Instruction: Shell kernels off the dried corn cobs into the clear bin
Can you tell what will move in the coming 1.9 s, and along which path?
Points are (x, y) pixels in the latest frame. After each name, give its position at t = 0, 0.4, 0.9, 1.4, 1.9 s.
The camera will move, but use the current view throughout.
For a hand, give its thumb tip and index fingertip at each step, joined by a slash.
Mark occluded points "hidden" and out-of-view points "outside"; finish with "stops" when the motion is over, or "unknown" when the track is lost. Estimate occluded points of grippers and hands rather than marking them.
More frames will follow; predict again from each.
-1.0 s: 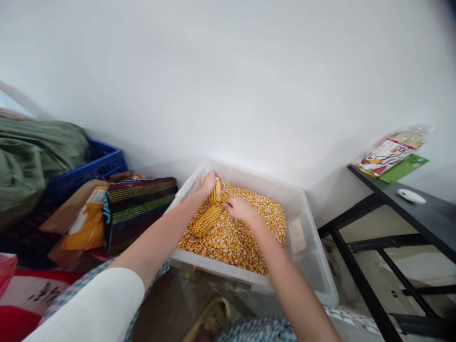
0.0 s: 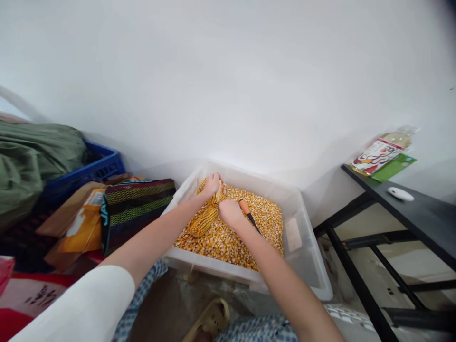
left hand: (219, 176)/(224, 182) (230, 179)/(231, 190) (208, 173)/(219, 179) (208, 173)/(218, 180) (227, 178)/(229, 188)

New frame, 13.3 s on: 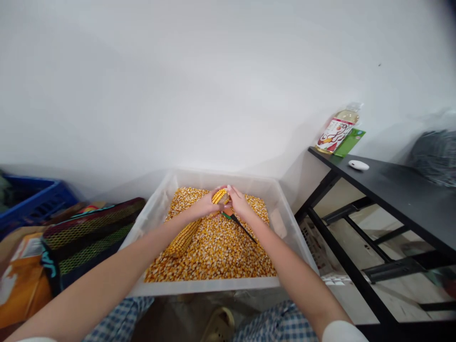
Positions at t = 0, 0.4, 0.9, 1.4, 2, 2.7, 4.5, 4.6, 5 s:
left hand: (228, 207)/(228, 189) (227, 208)/(228, 191) (229, 206)/(228, 191) (227, 207)/(226, 190) (222, 187)/(231, 200) (221, 185)/(228, 198) unknown
right hand: (231, 185)/(222, 190) (227, 188)/(221, 192) (225, 189)/(221, 189) (225, 191)/(223, 189) (218, 193)/(221, 190) (219, 198)/(221, 188) (209, 212)/(227, 181) (210, 212)/(226, 181) (206, 210)/(222, 181)

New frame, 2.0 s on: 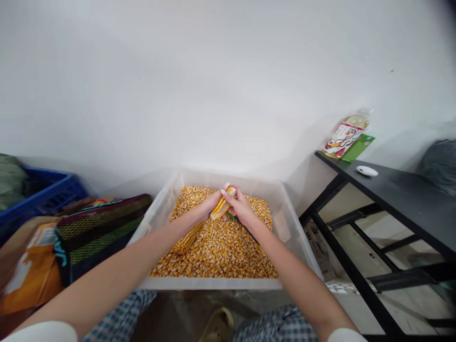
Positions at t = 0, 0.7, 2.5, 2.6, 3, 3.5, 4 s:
right hand: (225, 193)/(227, 189) (225, 197)/(227, 187) (215, 211)/(233, 181) (216, 210)/(232, 181) (213, 208)/(229, 181) (216, 204)/(232, 181) (211, 210)/(233, 180)

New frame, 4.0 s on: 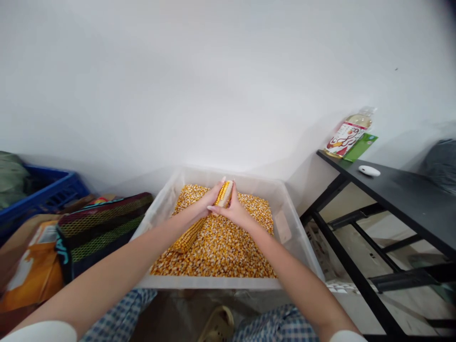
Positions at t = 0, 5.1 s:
partly shelled yellow corn cob: (223, 197) (220, 208)
right hand: (213, 209)/(234, 179) (230, 193)/(224, 190)

